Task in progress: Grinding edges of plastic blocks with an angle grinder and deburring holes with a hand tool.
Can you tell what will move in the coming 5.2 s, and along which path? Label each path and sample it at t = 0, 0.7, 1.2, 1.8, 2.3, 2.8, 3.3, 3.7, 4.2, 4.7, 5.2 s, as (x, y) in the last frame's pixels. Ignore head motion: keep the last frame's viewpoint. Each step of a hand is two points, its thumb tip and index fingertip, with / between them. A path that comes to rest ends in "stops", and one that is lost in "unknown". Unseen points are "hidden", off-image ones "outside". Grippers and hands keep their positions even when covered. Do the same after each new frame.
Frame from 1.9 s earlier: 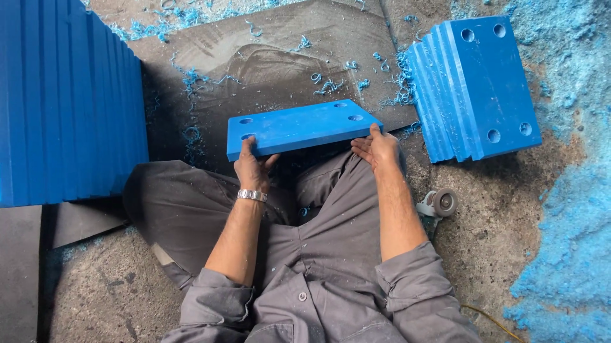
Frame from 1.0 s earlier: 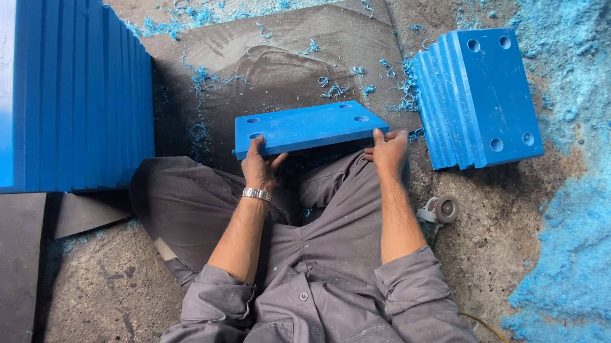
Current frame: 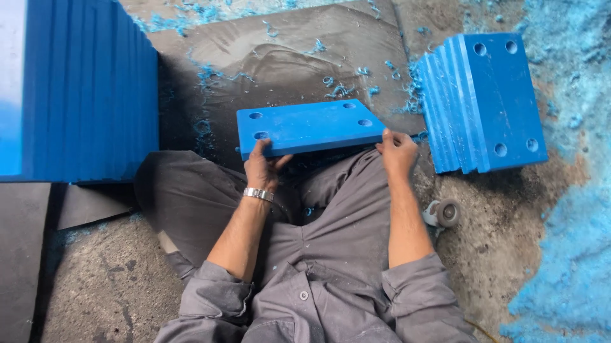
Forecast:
blue plastic block with four holes: (308, 127) (240, 168) (61, 178) outside outside stops
blue plastic block with four holes: (505, 100) (505, 100) (505, 100) (505, 100) (505, 100) (505, 100) (505, 101) (469, 88) (293, 121) (308, 106) (327, 100)
left hand: (266, 140)/(270, 143) (183, 280)/(179, 252) (47, 297)/(39, 271) outside outside (309, 157)/(307, 146) (311, 158)/(307, 153) (312, 151)/(310, 149) (255, 127)/(215, 108) (265, 127)/(234, 109) (263, 114)/(248, 98)
right hand: (386, 130)/(387, 134) (284, 207)/(274, 199) (119, 157)/(119, 159) (14, 12)/(100, 61) (104, 62)/(150, 103) (429, 148)/(449, 147) (449, 147)/(495, 136) (446, 153)/(475, 128) (357, 153)/(343, 126) (367, 121)/(359, 93) (409, 264)/(422, 263)

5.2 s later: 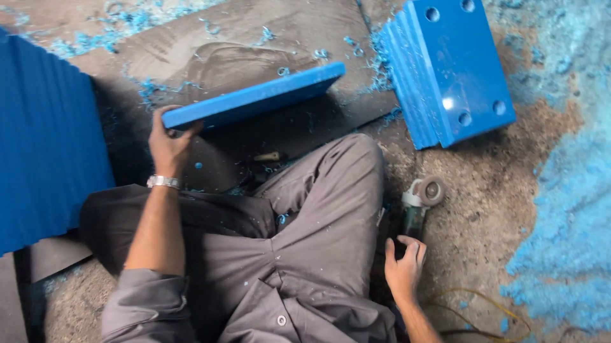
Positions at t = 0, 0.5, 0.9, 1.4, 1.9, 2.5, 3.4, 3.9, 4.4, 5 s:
blue plastic block with four holes: (256, 97) (258, 98) (257, 108) (252, 110) (248, 109) (240, 112) (240, 112) (234, 114) (224, 112) (234, 111)
angle grinder: (416, 212) (413, 205) (415, 203) (400, 139) (376, 118) (346, 121) (383, 124) (299, 139) (298, 138) (217, 165)
left hand: (200, 124)/(177, 109) (196, 125)/(175, 109) (210, 132)/(189, 115) (211, 136)/(190, 120) (209, 136)/(189, 124) (209, 138)/(191, 124) (209, 137)/(191, 124) (208, 137)/(191, 123) (208, 136)/(192, 121) (212, 133)/(192, 120)
right hand: (388, 243)/(402, 239) (396, 216)/(421, 222) (410, 217)/(411, 209) (401, 154)/(390, 133) (355, 133)/(369, 116) (330, 144)/(344, 128) (363, 139)/(376, 125) (284, 163)/(300, 135) (277, 162)/(290, 142) (204, 192)/(216, 151)

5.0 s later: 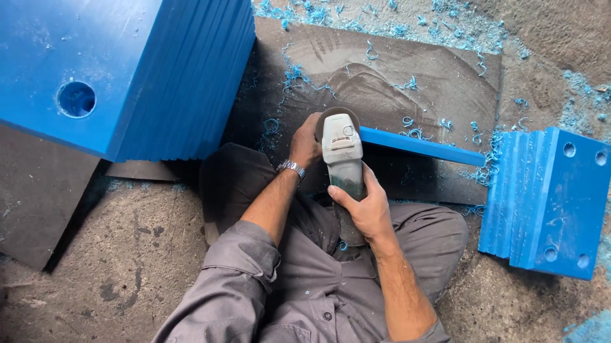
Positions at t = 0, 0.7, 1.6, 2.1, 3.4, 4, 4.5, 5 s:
blue plastic block with four holes: (401, 143) (400, 145) (402, 145) (386, 138) (394, 159) (392, 156) (394, 157) (395, 145)
angle grinder: (345, 171) (334, 176) (529, 270) (476, 264) (463, 241) (449, 237) (453, 246) (394, 231)
left hand: (332, 136)/(326, 117) (333, 134)/(330, 120) (343, 142)/(338, 122) (417, 153)/(429, 129) (363, 168)/(382, 148) (362, 171)/(378, 145) (364, 165)/(373, 142) (366, 172)/(370, 142)
right hand: (330, 190)/(350, 160) (323, 192)/(331, 170) (527, 273)/(522, 252) (468, 272)/(466, 250) (436, 256)/(444, 236) (423, 255)/(432, 232) (427, 259)/(432, 241) (368, 257)/(391, 225)

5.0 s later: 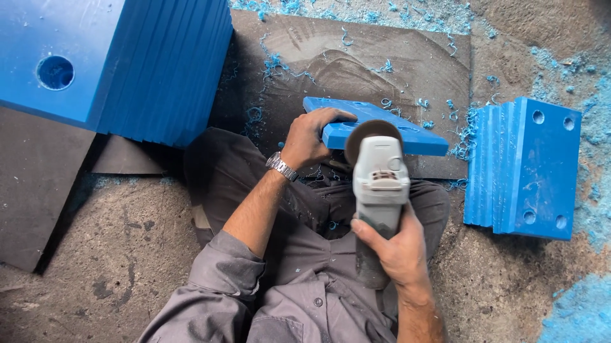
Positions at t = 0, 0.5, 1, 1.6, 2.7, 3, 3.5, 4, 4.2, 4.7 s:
blue plastic block with four holes: (375, 118) (373, 134) (373, 136) (373, 138) (365, 133) (373, 137) (352, 115) (367, 123) (378, 124) (374, 118)
angle grinder: (379, 198) (444, 236) (358, 225) (464, 253) (400, 236) (470, 246) (512, 274) (480, 256) (465, 243) (372, 189)
left hand: (350, 148)/(352, 117) (352, 162)/(354, 124) (349, 161)/(353, 133) (350, 163)/(352, 134) (352, 165)/(357, 139) (352, 160)/(358, 137) (418, 126)/(439, 105) (408, 130)/(424, 114) (350, 126)/(368, 104) (305, 123)/(301, 102)
right hand: (356, 224)/(377, 194) (428, 252)/(431, 225) (344, 254)/(352, 217) (456, 269)/(447, 247) (394, 241)/(391, 227) (470, 253)/(456, 240) (505, 283)/(500, 262) (473, 265)/(472, 243) (456, 253)/(452, 238) (362, 207)/(363, 188)

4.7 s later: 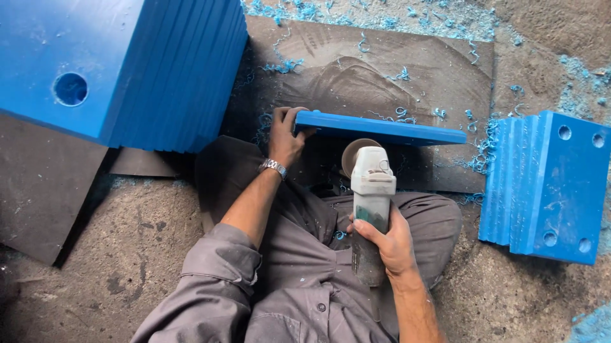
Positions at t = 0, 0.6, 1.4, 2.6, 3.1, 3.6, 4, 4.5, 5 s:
blue plastic block with four holes: (380, 129) (382, 134) (372, 137) (395, 140) (386, 146) (385, 146) (382, 141) (388, 147) (396, 142)
angle grinder: (370, 205) (325, 170) (495, 225) (470, 238) (469, 230) (457, 229) (395, 211) (477, 241) (374, 220)
left hand: (309, 131)/(305, 110) (310, 130)/(305, 114) (311, 139)/(307, 121) (360, 144)/(355, 108) (356, 162)/(370, 138) stops
right hand: (358, 223)/(362, 203) (312, 181)/(319, 167) (491, 228)/(483, 217) (453, 246)/(454, 226) (448, 238)/(454, 217) (433, 237)/(439, 219) (372, 234)/(395, 202) (458, 247)/(460, 227) (350, 237)/(370, 210)

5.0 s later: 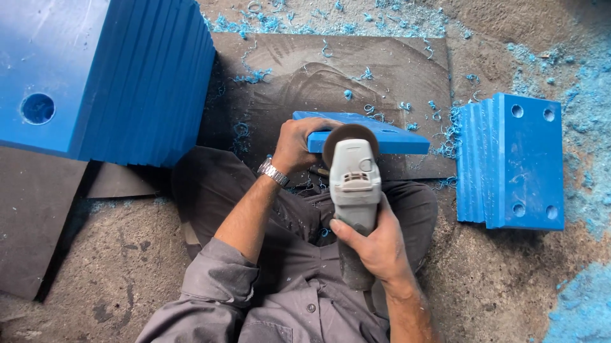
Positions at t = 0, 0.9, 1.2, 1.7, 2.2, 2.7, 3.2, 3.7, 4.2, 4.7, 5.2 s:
blue plastic block with four holes: (368, 129) (368, 134) (356, 134) (363, 140) (358, 143) (358, 150) (355, 159) (318, 125) (296, 114) (332, 131) (346, 135)
angle grinder: (355, 202) (346, 201) (430, 212) (383, 245) (395, 238) (494, 282) (449, 279) (456, 273) (453, 263) stops
small hand deburring tool: (322, 171) (322, 171) (322, 171) hidden hidden hidden hidden hidden hidden (342, 173) (328, 157)
left hand: (334, 150)/(342, 126) (339, 151)/(336, 125) (333, 150)/(344, 129) (342, 171)/(351, 140) (334, 164)/(345, 145) (339, 192)/(337, 162) (330, 206)/(325, 186) (279, 143)/(269, 133) (276, 139)/(227, 124) (300, 155)/(265, 116) (300, 149)/(288, 126)
right hand: (334, 221)/(351, 194) (329, 222)/(344, 189) (413, 223)/(416, 206) (371, 261)/(376, 233) (385, 248)/(381, 229) (488, 297)/(490, 267) (423, 286)/(461, 282) (433, 275)/(459, 275) (331, 176)/(333, 161) (346, 187)/(349, 175) (331, 166)/(334, 154)

